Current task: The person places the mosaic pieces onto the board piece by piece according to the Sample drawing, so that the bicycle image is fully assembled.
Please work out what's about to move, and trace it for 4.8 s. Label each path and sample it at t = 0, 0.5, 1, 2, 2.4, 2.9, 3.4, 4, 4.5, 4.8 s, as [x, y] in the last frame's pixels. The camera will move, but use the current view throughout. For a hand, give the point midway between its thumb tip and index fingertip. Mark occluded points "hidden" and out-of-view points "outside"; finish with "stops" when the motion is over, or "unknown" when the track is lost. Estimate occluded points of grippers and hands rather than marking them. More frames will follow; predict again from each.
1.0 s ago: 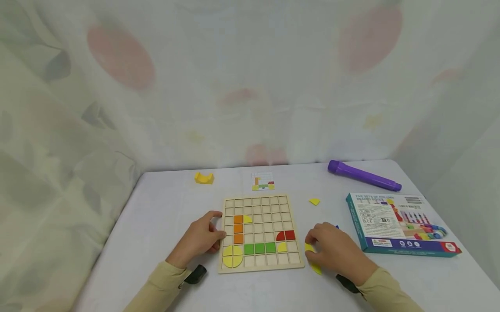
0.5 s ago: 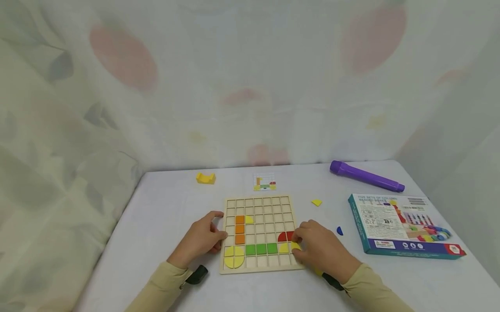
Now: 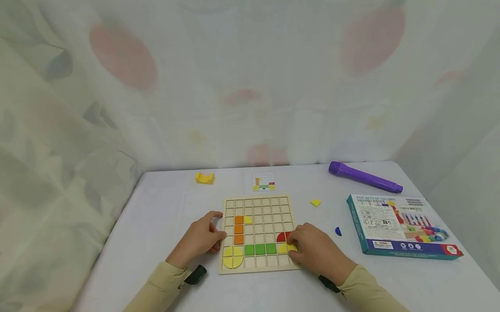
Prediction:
yellow quarter-circle mosaic piece: [317, 271] [317, 271] [317, 271] [317, 268] [309, 262] [288, 258] stops
right hand: [284, 252] [283, 252] [288, 244] [310, 274] [301, 269] [281, 263] [278, 262] [283, 253] [310, 212] [312, 203]

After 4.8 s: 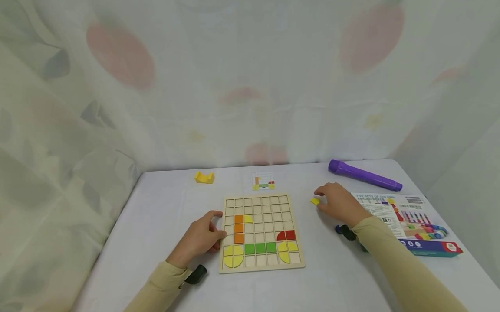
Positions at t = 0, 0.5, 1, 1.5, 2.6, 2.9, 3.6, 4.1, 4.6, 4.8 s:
yellow quarter-circle mosaic piece: [315, 201] [312, 207] [308, 206] [309, 213] [294, 255] stops
right hand: [312, 202] [308, 209] [304, 209] [301, 218] [287, 261] [290, 259] [293, 256] [328, 232] stops

